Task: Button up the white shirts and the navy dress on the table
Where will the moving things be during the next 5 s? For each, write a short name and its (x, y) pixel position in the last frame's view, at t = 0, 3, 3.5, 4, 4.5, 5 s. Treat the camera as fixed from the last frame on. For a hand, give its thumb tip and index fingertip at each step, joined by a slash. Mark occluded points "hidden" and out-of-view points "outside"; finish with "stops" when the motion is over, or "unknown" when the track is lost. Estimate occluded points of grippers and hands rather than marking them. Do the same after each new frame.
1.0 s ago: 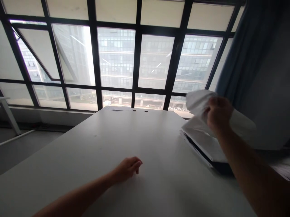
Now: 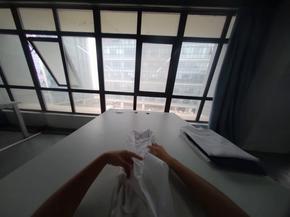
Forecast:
white button-up shirt: (142, 172) (144, 166) (143, 173) (138, 174) stops
right hand: (148, 152)/(148, 147) (181, 137)/(182, 131) (156, 166)/(151, 152) (149, 174)/(145, 171) (134, 149)/(139, 152) (136, 146)/(138, 148)

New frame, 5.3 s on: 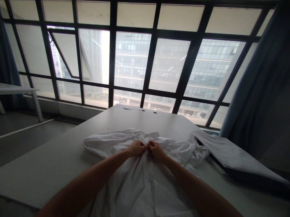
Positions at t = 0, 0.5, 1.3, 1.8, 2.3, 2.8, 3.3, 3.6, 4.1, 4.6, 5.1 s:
left hand: (149, 146)/(145, 152) (149, 145)/(146, 150) (147, 142)/(146, 146) (143, 164)/(140, 164) unknown
right hand: (145, 144)/(148, 147) (147, 147)/(150, 149) (148, 151)/(148, 153) (159, 140)/(159, 142) (156, 146)/(155, 140) (164, 141)/(161, 135) (168, 142)/(164, 135) (162, 143)/(158, 138) (167, 138)/(165, 137) (158, 139)/(158, 128) (156, 171)/(151, 150)

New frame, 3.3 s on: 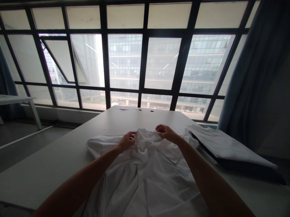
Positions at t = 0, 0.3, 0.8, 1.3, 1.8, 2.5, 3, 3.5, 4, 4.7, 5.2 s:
white button-up shirt: (143, 171) (143, 171) (143, 172) (143, 172) (140, 173) (141, 170) (142, 168) (143, 168) (142, 168) (143, 162) (123, 146)
left hand: (135, 140)/(136, 134) (139, 136)/(137, 134) (132, 137)/(135, 134) (140, 151)/(142, 139) (129, 154)/(129, 142) (138, 151)/(138, 151) (139, 149)/(140, 148) (138, 148)/(142, 149) (138, 148)/(141, 148) (134, 158)/(129, 146) unknown
right hand: (160, 138)/(156, 131) (153, 140)/(150, 135) (159, 135)/(158, 133) (150, 136)/(150, 126) (149, 167)/(146, 148) (140, 149)/(144, 150) (143, 147)/(143, 150) (143, 147)/(144, 150) (143, 145)/(144, 147) (154, 147)/(156, 141) (140, 145)/(141, 136)

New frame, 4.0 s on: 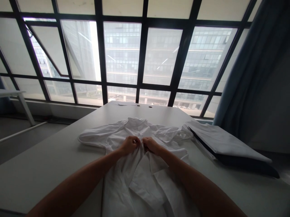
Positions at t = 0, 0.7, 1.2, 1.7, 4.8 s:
white button-up shirt: (142, 165) (142, 158) (122, 142) (112, 134) (81, 140)
white button-up shirt: (224, 142) (224, 142) (224, 142) (224, 142) (164, 158)
left hand: (137, 144)/(141, 144) (133, 155)/(127, 142) unknown
right hand: (142, 141)/(144, 144) (153, 143)/(155, 137) (139, 141)/(140, 133) (134, 130)/(136, 127) (195, 146)/(194, 149)

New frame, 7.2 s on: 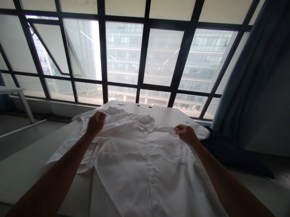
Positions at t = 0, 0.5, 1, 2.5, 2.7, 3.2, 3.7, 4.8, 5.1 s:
white button-up shirt: (147, 164) (146, 158) (147, 155) (147, 164) (149, 165) (149, 164) (149, 164) (147, 153) (149, 156)
left hand: (106, 117)/(105, 118) (119, 134)/(116, 128) (147, 138)/(144, 138) (146, 142)/(144, 144) (149, 151)/(146, 153) (148, 152)/(148, 154) (148, 153)/(149, 154) (143, 125)/(141, 125) (141, 123)/(139, 128)
right hand: (175, 129)/(175, 131) (145, 137)/(146, 138) (150, 135)/(151, 139) (148, 153)/(152, 157) (149, 152)/(153, 156) (151, 152)/(154, 155) (151, 153)/(153, 156) (150, 126)/(152, 129) (156, 130)/(159, 129)

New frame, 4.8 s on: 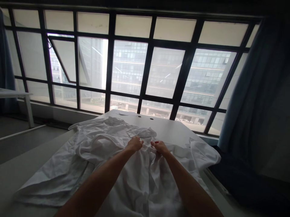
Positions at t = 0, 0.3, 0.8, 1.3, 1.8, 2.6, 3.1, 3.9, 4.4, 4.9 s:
white button-up shirt: (146, 176) (150, 182) (155, 181) (153, 183) (157, 181) (131, 193) (98, 137) (86, 147) (75, 151) (75, 151)
navy dress: (249, 184) (249, 184) (249, 184) (249, 184) (249, 184) (249, 184) (249, 184) (249, 184) (255, 185) (138, 170)
left hand: (143, 141)/(140, 141) (141, 138)/(138, 144) (146, 144)/(144, 141) (136, 139)/(137, 138) (140, 133)/(138, 130) (106, 131)/(103, 134) unknown
right hand: (150, 143)/(153, 146) (158, 148)/(160, 147) (156, 141)/(161, 145) (167, 138)/(166, 136) (169, 125)/(165, 130) (177, 151)/(177, 151) (141, 115)/(142, 106) (171, 154)/(170, 150) (206, 148)/(208, 152) (151, 170)/(153, 165)

